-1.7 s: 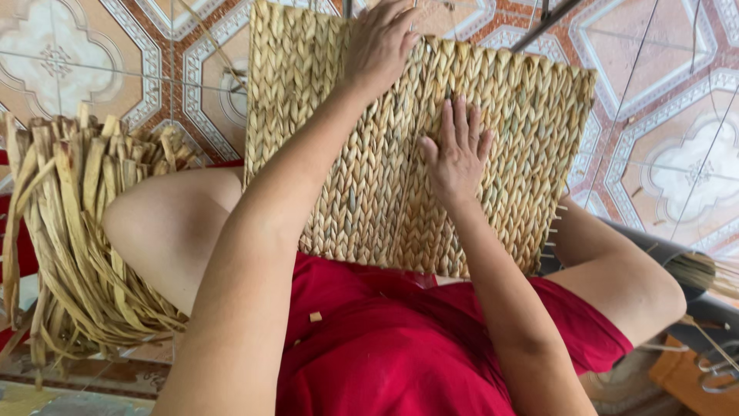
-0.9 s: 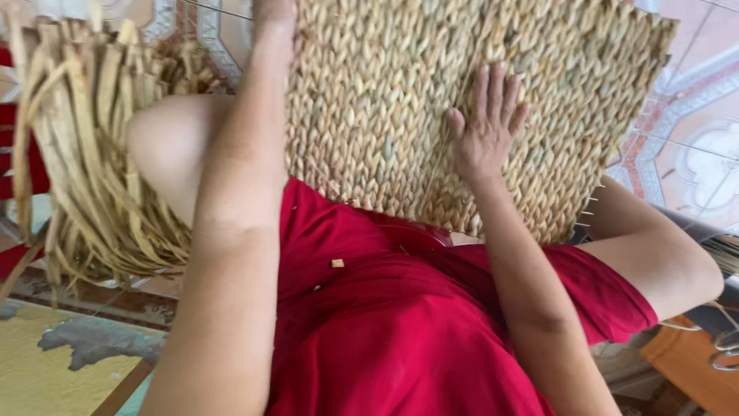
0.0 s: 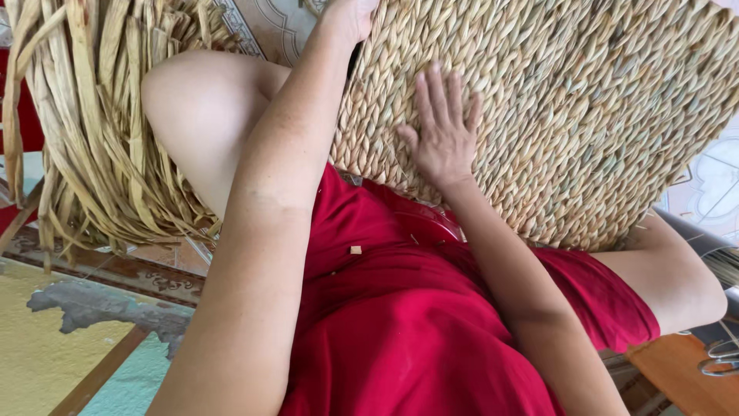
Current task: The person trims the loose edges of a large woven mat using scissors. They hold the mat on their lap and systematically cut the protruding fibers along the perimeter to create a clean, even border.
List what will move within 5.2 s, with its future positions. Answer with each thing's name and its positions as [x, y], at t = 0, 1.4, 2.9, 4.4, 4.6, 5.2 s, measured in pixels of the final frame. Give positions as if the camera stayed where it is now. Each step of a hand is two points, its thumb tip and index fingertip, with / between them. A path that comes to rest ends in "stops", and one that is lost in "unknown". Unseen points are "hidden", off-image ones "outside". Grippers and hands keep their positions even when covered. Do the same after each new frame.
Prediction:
large woven fiber mat: [525, 98] [529, 93] [576, 142] [534, 183] [530, 182] [518, 188]
metal scissors with gray loop handles: [718, 354] [718, 354] hidden hidden hidden [419, 198]
left hand: outside [387, 25]/outside [342, 154]/[338, 142] [349, 155]/[347, 155] [352, 158]/[346, 157] [356, 160]/[355, 162]
right hand: [398, 121]/[434, 71] [687, 175]/[668, 162] outside [693, 257]/[720, 254] [641, 276]/[691, 253] [431, 252]/[427, 201]

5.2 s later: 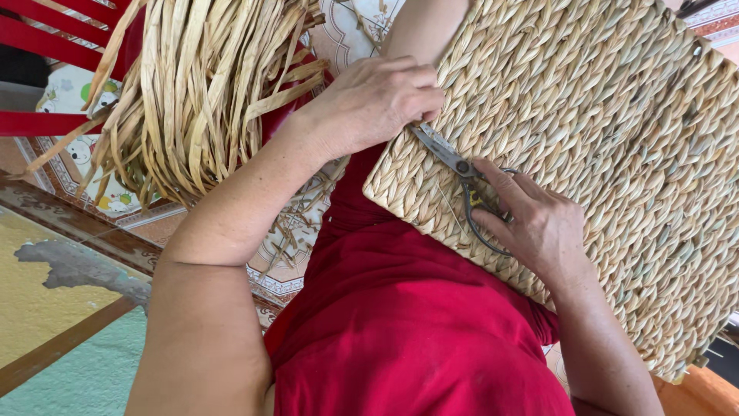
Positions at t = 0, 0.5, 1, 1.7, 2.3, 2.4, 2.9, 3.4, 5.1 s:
large woven fiber mat: [572, 162] [572, 161] [576, 157] [574, 163] [572, 165] [576, 164] [581, 173] [596, 179] [574, 163]
metal scissors with gray loop handles: [464, 170] [460, 174] [496, 170] [493, 148] [480, 158] [480, 169] [529, 175] [504, 170] outside
left hand: [423, 110]/[422, 110] [425, 101]/[425, 104] [430, 133]/[429, 103] [430, 95]/[423, 86] [429, 67]/[419, 66] [404, 44]/[410, 33] [462, 100]/[464, 99] [446, 95]/[456, 93] outside
right hand: [471, 215]/[481, 161] [466, 215]/[471, 168] [483, 214]/[510, 166] [493, 201]/[509, 143] [483, 196]/[490, 155] [486, 207]/[493, 164] [525, 217]/[542, 168] [498, 210]/[512, 166] [711, 325]/[737, 320]

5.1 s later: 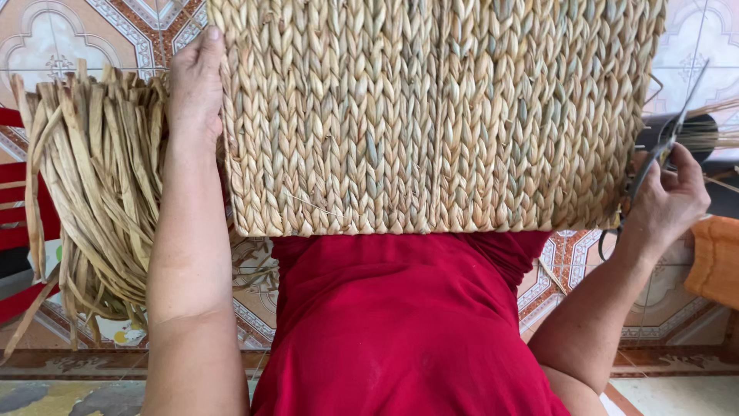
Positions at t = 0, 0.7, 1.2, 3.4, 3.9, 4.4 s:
large woven fiber mat: [433, 98] [413, 38] [439, 62] hidden outside outside
metal scissors with gray loop handles: [666, 141] [737, 180] [694, 124] [616, 62] outside outside
left hand: [216, 31]/[229, 35] outside [164, 7]/[179, 6] unknown
right hand: [651, 163]/[670, 144] outside/[727, 137] [676, 121]/[671, 118] [591, 85]/[593, 60] outside outside

